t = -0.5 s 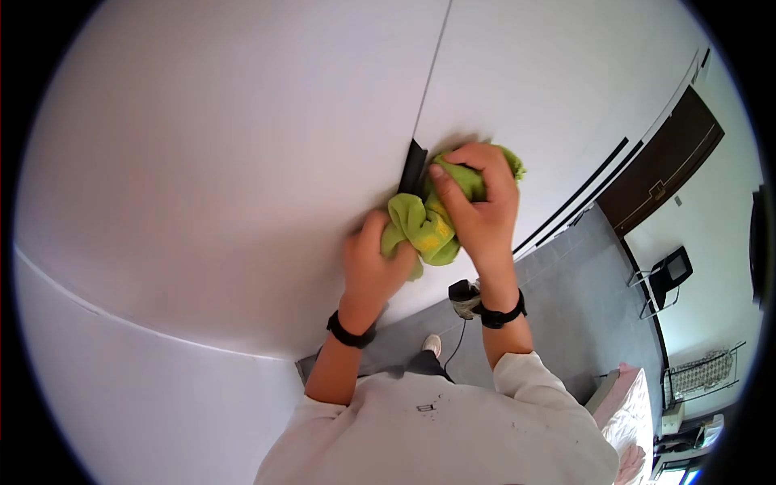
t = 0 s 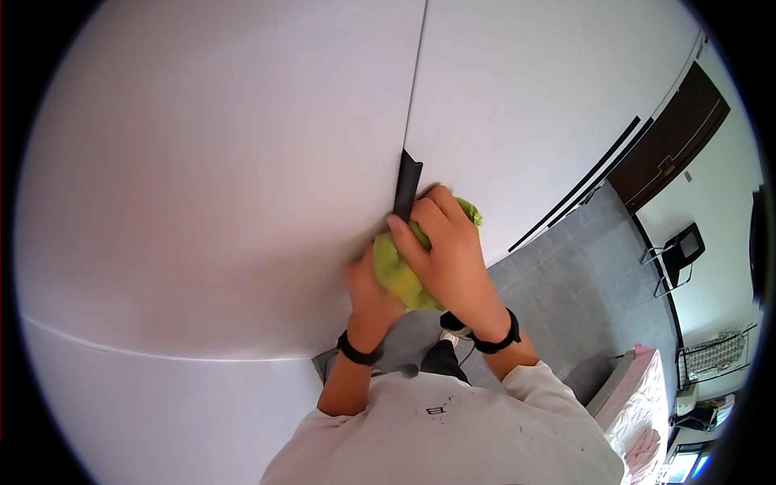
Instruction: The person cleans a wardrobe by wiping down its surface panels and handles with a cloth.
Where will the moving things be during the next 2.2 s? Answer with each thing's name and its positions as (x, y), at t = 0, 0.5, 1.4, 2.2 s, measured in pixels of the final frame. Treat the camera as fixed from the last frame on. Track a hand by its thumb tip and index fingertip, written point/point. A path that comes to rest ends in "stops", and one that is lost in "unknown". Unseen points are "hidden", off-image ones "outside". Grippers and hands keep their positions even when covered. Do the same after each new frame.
green cleaning cloth: (415, 257) (414, 267) (418, 275) (470, 242)
left hand: (416, 257)/(394, 234) (408, 261)/(393, 234) (407, 259)/(399, 239) (460, 228)/(454, 213)
right hand: (393, 221)/(412, 220) (398, 228)/(413, 223) (396, 236)/(421, 235) (485, 242)/(481, 226)

